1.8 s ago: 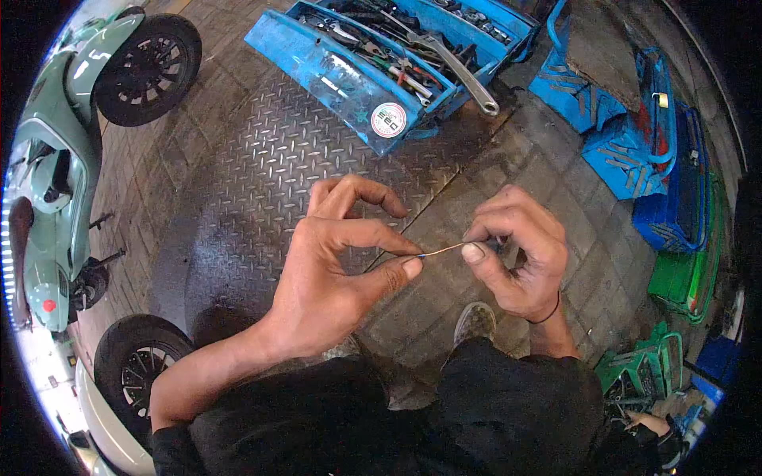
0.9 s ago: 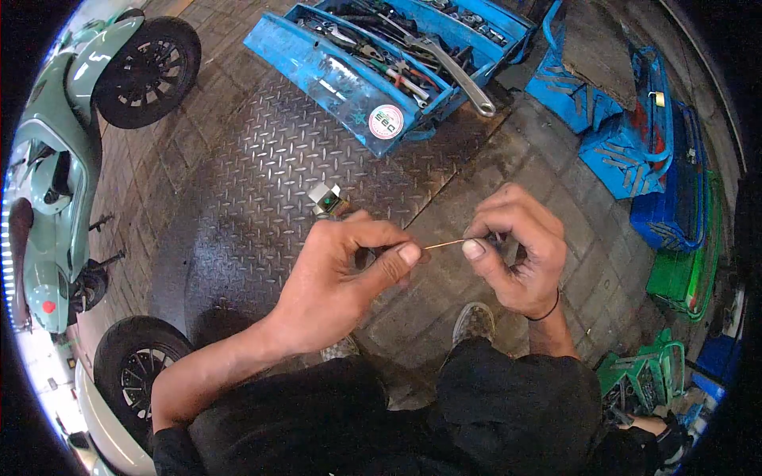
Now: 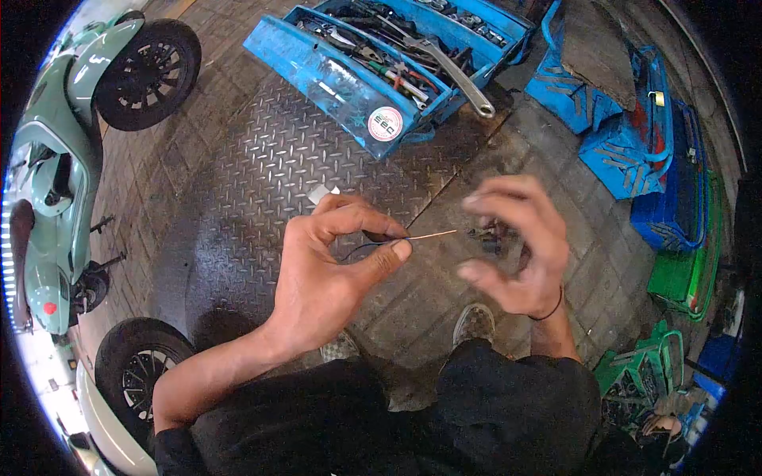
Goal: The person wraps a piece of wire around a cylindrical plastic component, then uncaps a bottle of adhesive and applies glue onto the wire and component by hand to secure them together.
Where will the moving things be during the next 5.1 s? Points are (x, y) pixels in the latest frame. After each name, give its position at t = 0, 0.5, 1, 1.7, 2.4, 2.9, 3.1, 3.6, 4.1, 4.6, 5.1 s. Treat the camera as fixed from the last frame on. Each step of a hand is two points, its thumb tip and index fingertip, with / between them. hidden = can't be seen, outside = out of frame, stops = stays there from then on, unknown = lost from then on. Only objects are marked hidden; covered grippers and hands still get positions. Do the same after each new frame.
copper wire with blue insulation: (411, 238) (426, 246) (424, 246) (441, 237) (432, 241) (442, 208) (498, 234) (542, 317) (561, 294) (510, 269) (476, 210)
black cylindrical plastic component: (491, 244) (491, 244) (491, 244) (491, 244) (491, 244) (491, 244) (491, 244) (491, 244) (500, 247) (441, 240) (435, 269)
left hand: (406, 253)/(396, 241) (413, 263)/(411, 250) (413, 264)/(405, 251) (429, 253)/(429, 233) (418, 257)/(412, 248) (448, 229)/(438, 215) (499, 243)/(486, 220) (538, 320)/(538, 295) (496, 260)/(508, 238) (432, 211)/(443, 207) (426, 260)/(442, 264)
right hand: (463, 253)/(475, 204) (437, 250)/(447, 233) (444, 248)/(457, 234) (464, 238)/(474, 227) (469, 238)/(481, 229) (456, 229)/(438, 217) (507, 243)/(488, 230) (539, 314)/(533, 311) (564, 291)/(560, 289) (499, 262)/(506, 239) (453, 254)/(466, 213)

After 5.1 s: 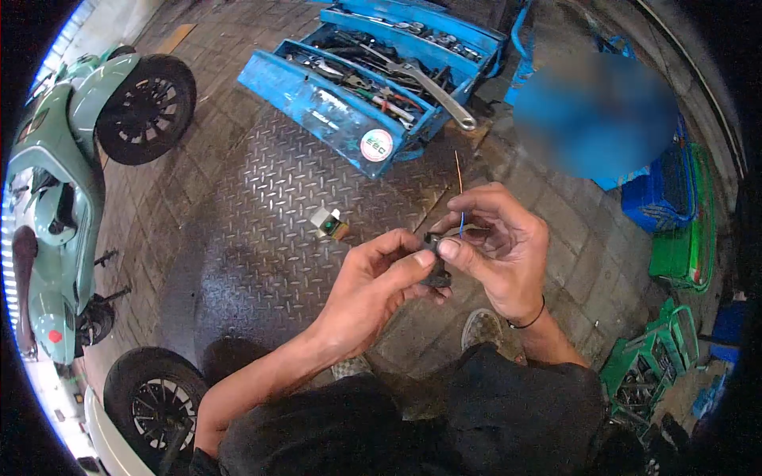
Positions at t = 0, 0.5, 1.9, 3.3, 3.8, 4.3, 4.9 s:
copper wire with blue insulation: (461, 202) (459, 218) (467, 240) (450, 243) (450, 245) (450, 242) (458, 249)
black cylindrical plastic component: (433, 264) (400, 263) (396, 249) (413, 243) (414, 245) (421, 256) (423, 264)
left hand: (423, 251)/(438, 256) (445, 294)/(395, 249) (381, 215)/(417, 206) (416, 245)/(430, 212) (420, 237)/(431, 214) (411, 229)/(439, 223) (415, 235)/(442, 231)
right hand: (446, 242)/(453, 206) (452, 259)/(455, 232) (454, 250)/(460, 239) (458, 250)/(463, 245) (456, 252)/(462, 247) (456, 249)/(462, 242) (448, 255)/(458, 245)

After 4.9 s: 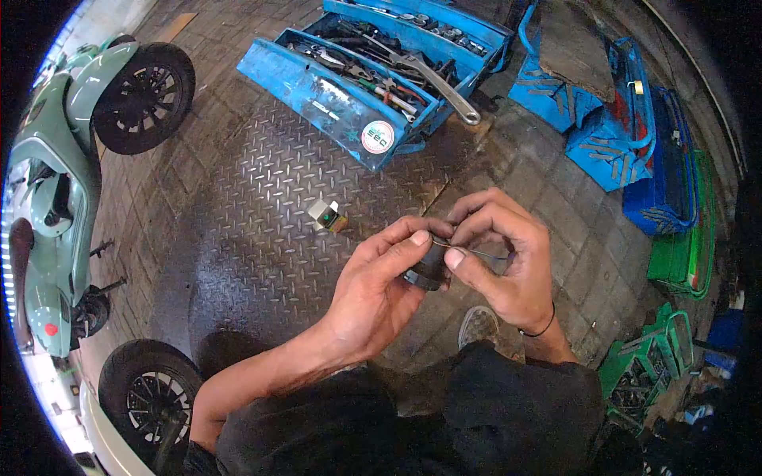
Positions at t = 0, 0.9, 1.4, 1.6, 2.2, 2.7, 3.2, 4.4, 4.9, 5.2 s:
copper wire with blue insulation: (463, 249) (447, 243) (439, 242) (436, 241) (431, 245) (434, 248) (439, 262) (448, 256) stops
black cylindrical plastic component: (427, 264) (427, 261) (427, 264) (424, 264) (405, 262) (412, 267) (409, 260) (424, 266) (424, 271) (426, 276)
left hand: (419, 232)/(446, 229) (421, 237)/(438, 231) (421, 236)/(441, 229) (417, 234)/(439, 229) (422, 240)/(420, 236) (426, 239)/(428, 241) (425, 249)/(426, 234) (434, 273)/(441, 242) (431, 278)/(439, 244) (435, 282)/(442, 250)
right hand: (452, 255)/(462, 244) (447, 250)/(460, 236) (445, 251)/(448, 239) (444, 248)/(448, 238) (441, 250)/(447, 239) (442, 253)/(451, 247) (441, 256)/(448, 252) unknown

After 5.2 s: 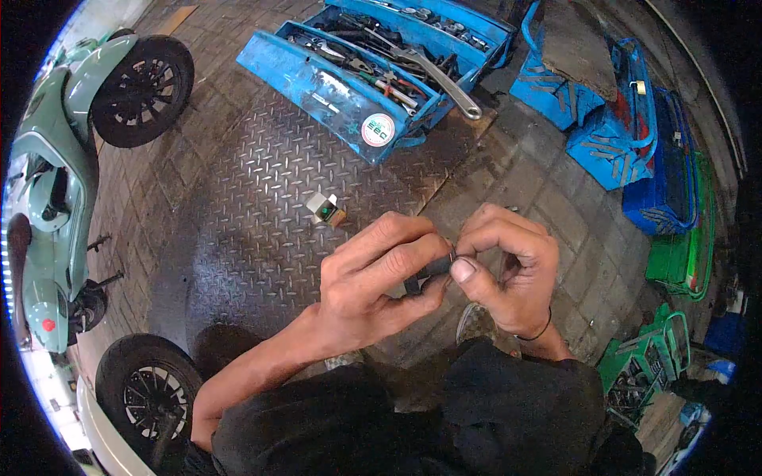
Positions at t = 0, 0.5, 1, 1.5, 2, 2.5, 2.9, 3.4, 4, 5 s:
copper wire with blue insulation: (452, 256) (454, 256) (449, 255) (338, 292) hidden hidden hidden hidden hidden hidden
black cylindrical plastic component: (427, 270) (426, 264) (423, 266) (326, 299) (303, 272) (314, 274) (323, 275) (339, 277) (392, 274) hidden
small yellow glue carton: (327, 211) (327, 211) (327, 211) (327, 211) (317, 205) (321, 201) (325, 210) (312, 204) stops
small white glue bottle: hidden hidden hidden hidden hidden hidden hidden (318, 202) (352, 233) (415, 260)
green bottle cap: (326, 211) (326, 211) (326, 211) (326, 211) hidden hidden hidden (328, 179) (348, 215) (419, 256)
left hand: (436, 277)/(444, 244) (442, 278)/(443, 242) (437, 271)/(442, 241) (338, 303)/(328, 282) (314, 273)/(303, 259) (345, 246)/(343, 231) (353, 241)/(347, 221) (349, 277)/(344, 256) (396, 289)/(390, 265) (404, 298)/(407, 280)
right hand: (456, 264)/(463, 255) (463, 261)/(463, 255) (459, 268)/(458, 258) (356, 278)/(361, 274) (320, 207)/(331, 199) (315, 211)/(329, 191) (321, 208)/(327, 195) (332, 165)/(345, 160) (349, 227)/(350, 211) (417, 266)/(443, 266)

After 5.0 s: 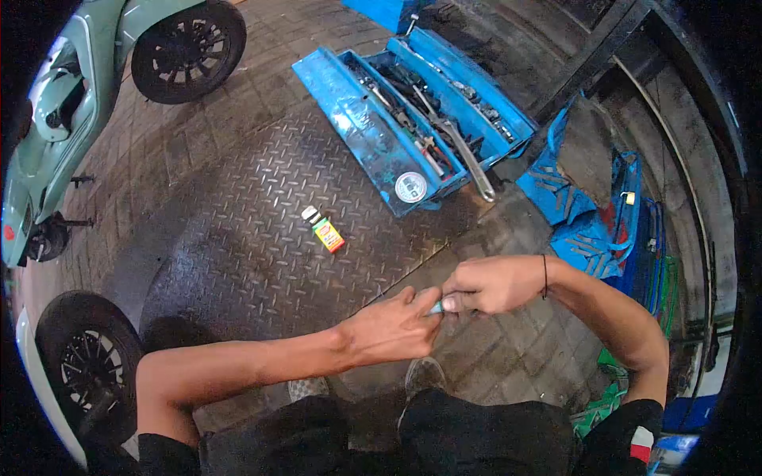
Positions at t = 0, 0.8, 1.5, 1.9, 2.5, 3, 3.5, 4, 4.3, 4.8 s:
small white glue bottle: (435, 308) (452, 304) (413, 290) (400, 315) (403, 301) (388, 301) (376, 291) (373, 287) (386, 289) (384, 292)
green bottle cap: (444, 305) (461, 298) (438, 290) (408, 313) (411, 300) (409, 288) (402, 279) (405, 275) (401, 276) (446, 263)
left hand: (412, 338)/(418, 324) (439, 340)/(451, 328) (377, 326)/(374, 310) (387, 331)/(393, 301) (395, 313)/(403, 292) (393, 275)/(401, 306) (389, 286)/(391, 288) (391, 280)/(400, 287) (385, 279)/(393, 289) (371, 282)/(401, 294)
right hand: (444, 312)/(458, 317) (486, 303)/(478, 290) (439, 295)/(445, 293) (413, 311)/(417, 310) (421, 302)/(425, 302) (434, 288)/(427, 272) (417, 291)/(416, 276) (420, 287)/(423, 271) (423, 285)/(422, 273) (443, 280)/(448, 254)

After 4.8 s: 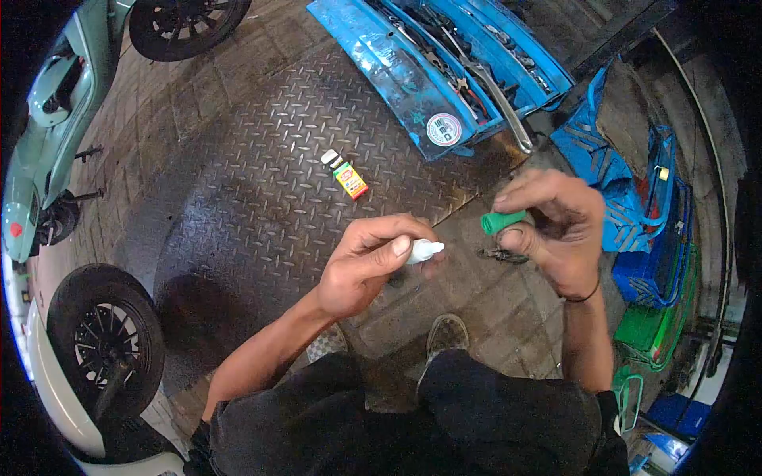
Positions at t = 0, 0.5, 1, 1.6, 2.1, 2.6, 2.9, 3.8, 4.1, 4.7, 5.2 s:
black cylindrical plastic component: (395, 277) (395, 277) (395, 277) (395, 277) (392, 276) (390, 276) (384, 268) (373, 259) (372, 258) (371, 257) (398, 253)
small white glue bottle: (420, 250) (425, 249) (424, 244) (407, 243) (423, 254) (438, 277) (427, 276) (420, 274) (418, 272) (426, 277) (465, 271)
green bottle cap: (501, 220) (491, 254) (464, 234) (454, 251) (452, 251) (451, 251) (451, 251) (451, 251) (451, 251) (451, 251) hidden
left hand: (406, 238)/(439, 252) (421, 253)/(444, 248) (422, 251)/(438, 240) (411, 257)/(408, 235) (416, 270)/(415, 243) (394, 287)/(390, 265) (390, 280)/(381, 259) (383, 268)/(365, 257) (384, 269)/(366, 254) (385, 267)/(371, 247) (405, 265)/(408, 237)
right hand: (496, 241)/(502, 208) (487, 265)/(496, 239) (459, 247)/(464, 229) (458, 256)/(460, 238) (421, 269)/(423, 246) (419, 277)/(426, 275) (416, 274)/(422, 266) (419, 277)/(422, 266) (422, 270)/(427, 263) (427, 281)/(433, 270) (438, 266)/(443, 253)

